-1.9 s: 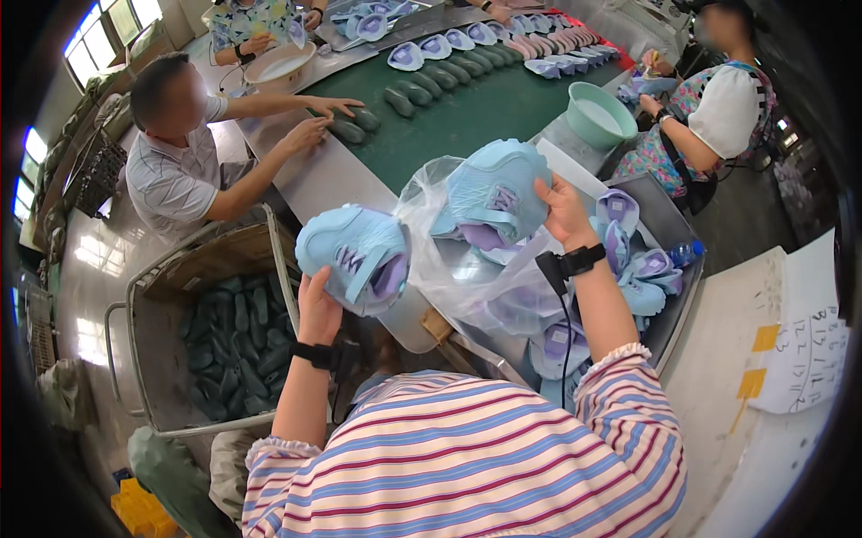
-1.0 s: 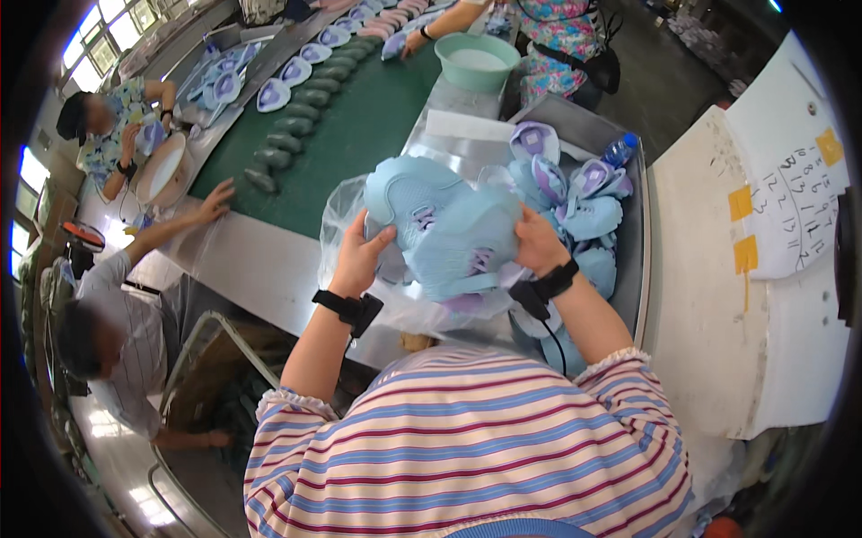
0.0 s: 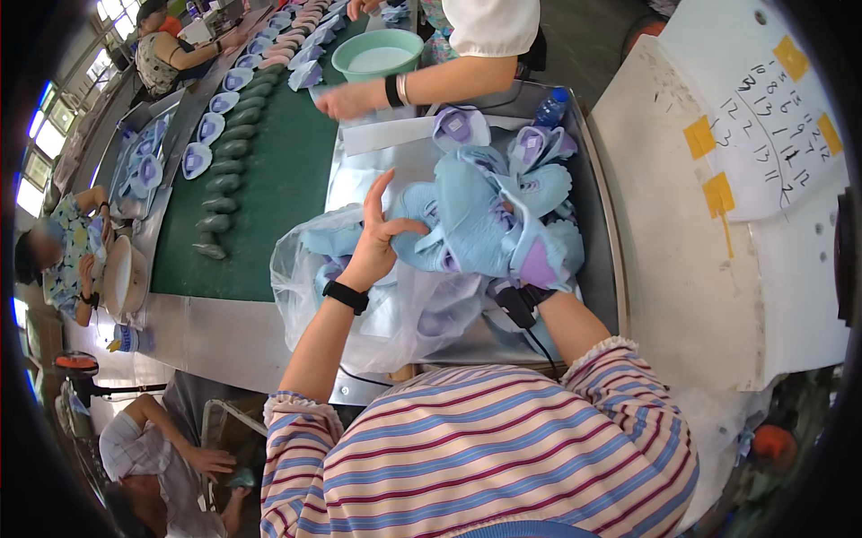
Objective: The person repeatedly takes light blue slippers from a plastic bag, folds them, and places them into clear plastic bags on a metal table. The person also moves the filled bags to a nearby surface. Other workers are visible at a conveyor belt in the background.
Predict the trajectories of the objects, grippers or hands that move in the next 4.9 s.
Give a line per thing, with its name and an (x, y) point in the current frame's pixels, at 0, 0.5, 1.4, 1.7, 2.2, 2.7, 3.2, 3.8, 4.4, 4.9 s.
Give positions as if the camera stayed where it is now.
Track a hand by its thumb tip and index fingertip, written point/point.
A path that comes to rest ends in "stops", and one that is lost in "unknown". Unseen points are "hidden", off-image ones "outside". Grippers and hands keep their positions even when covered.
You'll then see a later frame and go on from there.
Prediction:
light blue shoe upper: (334, 239) (334, 239) (321, 292) (308, 250) (247, 275) (282, 267) (375, 231) (267, 201) (136, 215) hidden
light blue shoe upper: (492, 222) (585, 198) (390, 280) (389, 291) (398, 300) (414, 298) (411, 272) (280, 224) (121, 253) (149, 237)
left hand: (395, 241)/(417, 237) (319, 273)/(306, 251) (299, 309)/(304, 277) (328, 289)/(325, 267) (262, 281)/(260, 278) (284, 266)/(280, 252) (366, 250)/(371, 228) (259, 224)/(264, 219) (172, 216)/(159, 218) (362, 270)/(344, 233)
right hand: (496, 211)/(477, 206) (624, 196)/(606, 187) (412, 220)/(386, 238) (432, 240)/(399, 237) (460, 275)/(446, 257) (482, 246)/(455, 240) (431, 247)/(421, 239) (391, 242)/(394, 215) (418, 290)/(412, 277) (419, 248)/(407, 218)

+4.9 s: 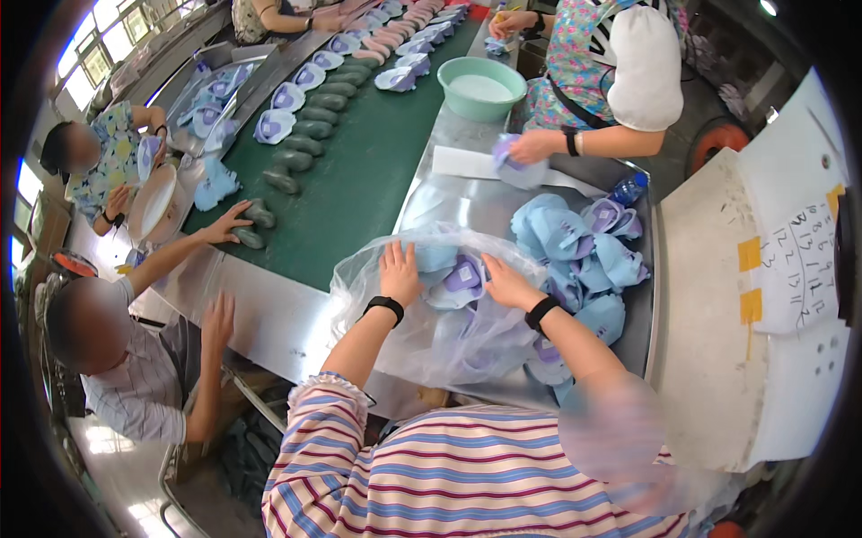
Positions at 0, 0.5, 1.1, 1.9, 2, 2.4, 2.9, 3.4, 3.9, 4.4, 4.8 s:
translucent plastic bag: (438, 309) (438, 309) (438, 309) (438, 309) (438, 309) (438, 309) (414, 298) (448, 296) stops
light blue shoe upper: (431, 253) (435, 264) (350, 224) (374, 161) (372, 146) (375, 138) (375, 138) (375, 138) (375, 138) (375, 138) hidden
light blue shoe upper: (458, 280) (458, 280) (547, 282) (527, 235) (508, 237) (448, 257) (209, 207) stops
light blue shoe upper: hidden hidden hidden hidden hidden hidden hidden (472, 327) (400, 304) (358, 267) (349, 233)
light blue shoe upper: hidden hidden (452, 292) (452, 292) (452, 292) (450, 293) (449, 295) (490, 263) (523, 276) (443, 329) (490, 320)
left hand: (417, 288)/(413, 248) (415, 287)/(420, 259) (345, 237)/(339, 218) (363, 203)/(359, 187) (378, 196)/(363, 177) (434, 260)/(430, 245) (282, 192)/(294, 190) (481, 306)/(474, 295) (382, 283)/(368, 298) (378, 263)/(385, 256) (365, 219)/(355, 221)
right hand: (484, 285)/(481, 253) (448, 269)/(447, 245) (552, 265)/(509, 256) (537, 228)/(512, 224) (533, 233)/(508, 231) (477, 260)/(483, 243) (465, 284)/(467, 280) (517, 249)/(508, 247) (549, 264)/(531, 267) (466, 301)/(445, 304) (522, 300)/(503, 302)

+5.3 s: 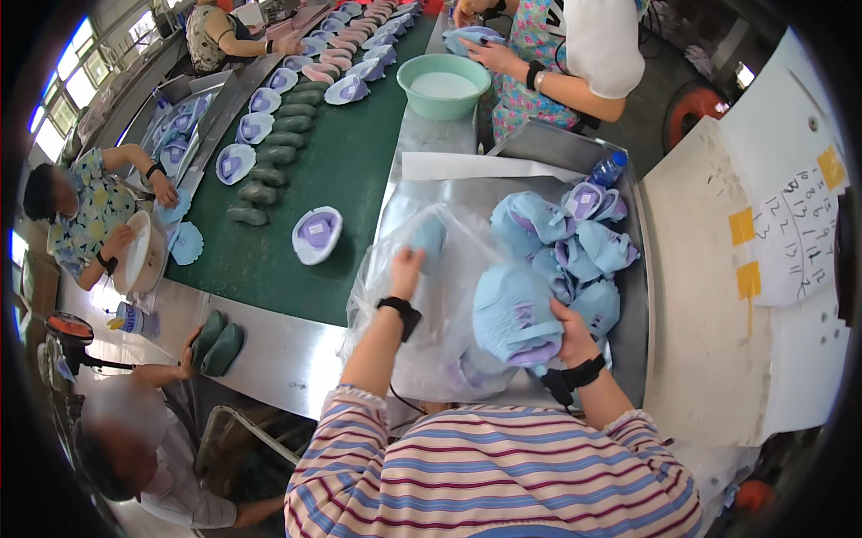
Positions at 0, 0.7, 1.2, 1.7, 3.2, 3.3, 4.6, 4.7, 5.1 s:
translucent plastic bag: (424, 303) (433, 331) (472, 321) (471, 323) (454, 337) stops
light blue shoe upper: (516, 313) (411, 302) (434, 375) (398, 363) (550, 331) (531, 339) (340, 244) (323, 256) (360, 266)
light blue shoe upper: (428, 239) (428, 239) (428, 239) hidden hidden hidden (478, 242) (475, 241) (477, 227)
light blue shoe upper: hidden hidden hidden hidden hidden hidden (354, 261) (354, 245) (348, 213)
left hand: (426, 252)/(425, 253) (387, 284)/(388, 280) (424, 360)/(418, 355) (393, 352)/(385, 349) (494, 293)/(503, 283) (485, 298)/(494, 286) (334, 239)/(327, 249) (340, 240)/(330, 239) (340, 273)/(344, 263)
right hand: (556, 302)/(533, 300) (456, 260)/(451, 254) (578, 368)/(578, 368) (463, 359)/(437, 342) (517, 317)/(498, 304) (512, 322)/(492, 310) (499, 248)/(489, 242) (487, 254)/(481, 249) (529, 236)/(501, 219)

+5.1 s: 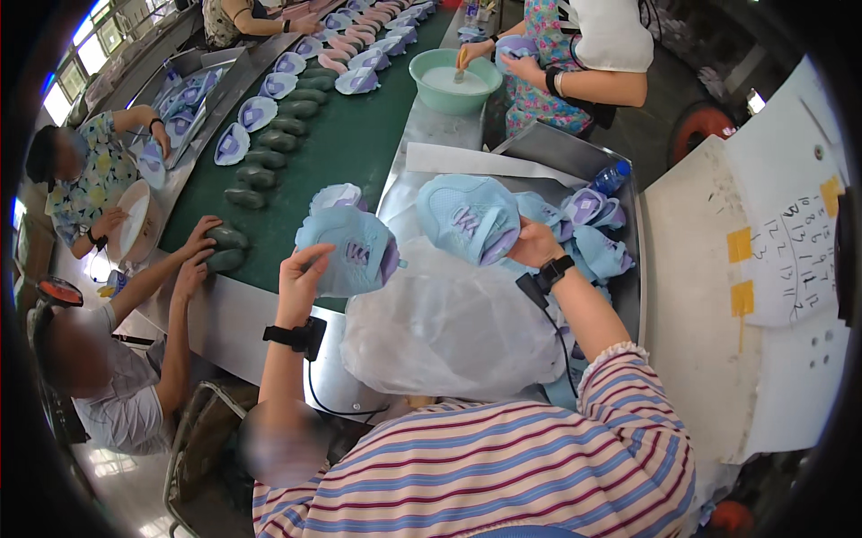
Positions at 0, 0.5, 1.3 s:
left hand: (328, 258)/(332, 248) (306, 225)/(310, 226) (371, 338)/(365, 322)
right hand: (521, 230)/(494, 211) (440, 271)/(434, 265) (509, 292)/(508, 287)

